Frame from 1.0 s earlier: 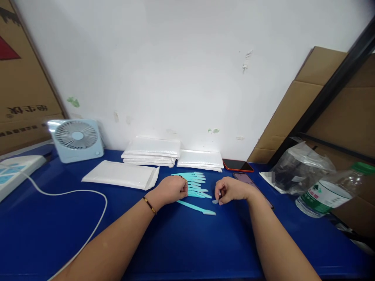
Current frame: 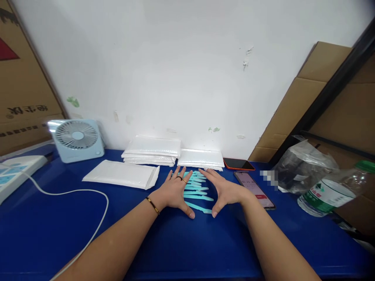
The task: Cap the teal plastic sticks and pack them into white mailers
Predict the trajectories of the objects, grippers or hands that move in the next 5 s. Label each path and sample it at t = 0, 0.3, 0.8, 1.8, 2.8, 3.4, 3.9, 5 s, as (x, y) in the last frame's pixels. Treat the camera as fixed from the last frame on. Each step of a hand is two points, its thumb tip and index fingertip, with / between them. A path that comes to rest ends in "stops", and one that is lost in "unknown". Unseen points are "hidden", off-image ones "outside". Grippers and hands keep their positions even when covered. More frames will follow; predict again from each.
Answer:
white bubble mailer: (122, 175) (122, 175) (122, 175) (122, 175) (122, 175) (121, 176) (154, 184) (164, 193)
bunch of teal plastic sticks: (196, 188) (196, 186) (197, 186) (193, 184) (190, 184) (197, 177) (194, 185) (197, 198)
left hand: (192, 213)/(192, 171) (193, 195)/(190, 176) (189, 189)/(188, 185) (185, 185)/(184, 183) (199, 171)/(201, 152) (142, 192)/(151, 171) (178, 195)/(183, 179) (141, 208)/(146, 170)
right hand: (214, 214)/(201, 170) (203, 200)/(196, 176) (202, 192)/(196, 184) (200, 189)/(196, 185) (180, 190)/(177, 188) (195, 181)/(195, 183) (206, 181)/(203, 183) (212, 213)/(200, 183)

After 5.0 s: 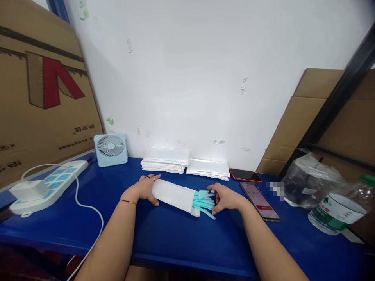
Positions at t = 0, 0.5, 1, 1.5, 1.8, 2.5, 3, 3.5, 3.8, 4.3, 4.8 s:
white bubble mailer: (175, 195) (181, 197) (181, 197) (182, 197) (183, 199) (182, 199) (178, 202) (203, 175) (214, 163) (208, 164) (208, 164)
white bubble mailer: (167, 155) (167, 155) (167, 155) (167, 155) (167, 155) (167, 155) (167, 155) (167, 155) (167, 155) (166, 156) (167, 174)
left hand: (156, 206)/(161, 175) (160, 209)/(166, 182) (161, 210)/(168, 180) (162, 211)/(167, 181) (162, 210)/(168, 182) (179, 203)/(179, 190) (183, 217)/(180, 225) (176, 184)/(178, 186) (171, 168)/(172, 171) (168, 168)/(168, 171) (151, 162)/(160, 162)
right hand: (215, 215)/(206, 189) (211, 208)/(207, 198) (210, 202)/(207, 197) (206, 202)/(204, 197) (224, 220)/(221, 213) (212, 214)/(203, 214) (197, 221)/(194, 213) (224, 180)/(224, 175) (229, 166)/(232, 167) (191, 153)/(194, 157) (185, 179)/(181, 177)

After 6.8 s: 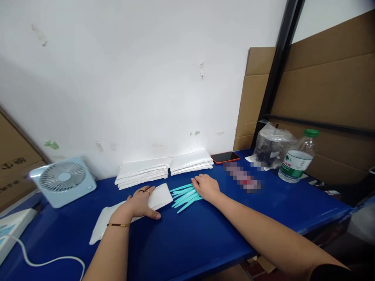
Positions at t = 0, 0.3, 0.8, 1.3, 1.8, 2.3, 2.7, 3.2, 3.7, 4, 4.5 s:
white bubble mailer: (132, 211) (124, 214) stops
left hand: (158, 213)/(155, 186) (181, 193)/(181, 185) (182, 189)/(181, 190) (185, 197)/(184, 198) (182, 191)/(181, 194) (184, 189)/(184, 186) (186, 194)/(184, 195) (189, 198)/(185, 199) (186, 199)/(183, 197) (184, 197)/(182, 197) (185, 194)/(182, 192)
right hand: (193, 179)/(197, 185) (192, 186)/(195, 190) (198, 183)/(201, 183) (198, 192)/(199, 191) (202, 183)/(202, 185) (203, 191)/(203, 189) (200, 190)/(202, 190) (206, 194)/(207, 192) (202, 192)/(204, 191) (204, 192)/(205, 189) (203, 184)/(205, 184)

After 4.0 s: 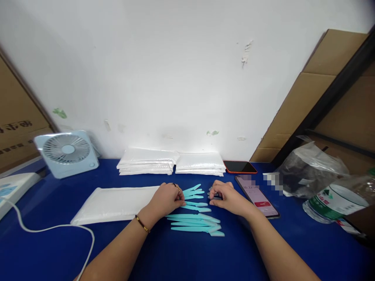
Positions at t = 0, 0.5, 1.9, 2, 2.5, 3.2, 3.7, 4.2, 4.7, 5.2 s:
left hand: (186, 204)/(183, 204) (187, 202)/(184, 197) (189, 209)/(186, 204) (190, 215)/(186, 212) (185, 200)/(182, 200) (188, 207)/(185, 203) (187, 212)/(184, 213) (190, 230)/(185, 227) (191, 227)/(185, 222) (184, 204)/(182, 203)
right hand: (210, 205)/(211, 201) (211, 197)/(212, 196) (213, 202)/(216, 203) (212, 211)/(215, 210) (215, 202)/(218, 204) (214, 198)/(217, 201) (213, 221)/(216, 219) (215, 206)/(217, 209) (212, 218)/(211, 212) (217, 199)/(219, 200)

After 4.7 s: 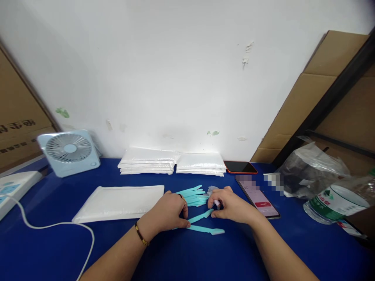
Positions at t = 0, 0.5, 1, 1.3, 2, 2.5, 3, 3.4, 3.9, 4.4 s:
bunch of teal plastic sticks: (193, 197) (193, 197) (193, 197) (193, 197) (193, 197) (193, 197) (193, 199) (200, 207) (199, 215) (195, 217)
teal plastic stick: (200, 229) (200, 229) (200, 221) (192, 209) (190, 210) (190, 210) (191, 210) (199, 218) (197, 226) (195, 226)
left hand: (192, 226)/(185, 221) (185, 204)/(182, 202) (192, 221)/(187, 221) (185, 201)/(182, 203) (182, 188)/(183, 191) (182, 187)/(182, 192) (187, 191)/(186, 179) (201, 222)/(199, 199) (195, 208)/(198, 196) (190, 196)/(191, 199)
right hand: (212, 217)/(211, 212) (217, 199)/(219, 200) (220, 228)/(219, 226) (221, 206)/(222, 208) (215, 190)/(214, 185) (214, 189)/(213, 184) (215, 186)/(214, 182) (213, 186)/(211, 184) (218, 190)/(216, 190) (213, 194)/(210, 195)

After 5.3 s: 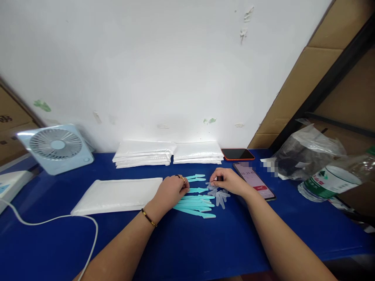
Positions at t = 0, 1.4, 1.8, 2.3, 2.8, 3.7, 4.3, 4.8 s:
left hand: (188, 189)/(188, 191) (187, 190)/(188, 185) (185, 184)/(182, 188) (187, 183)/(187, 181) (185, 194)/(184, 199) (186, 184)/(185, 183) (186, 191)/(184, 193) (187, 187)/(186, 187)
right hand: (211, 184)/(211, 184) (212, 183)/(209, 183) (212, 183)/(210, 185) (208, 179)/(204, 179) (215, 188)/(212, 188) (209, 181)/(206, 182) (210, 189)/(210, 188) (205, 185)/(203, 187)

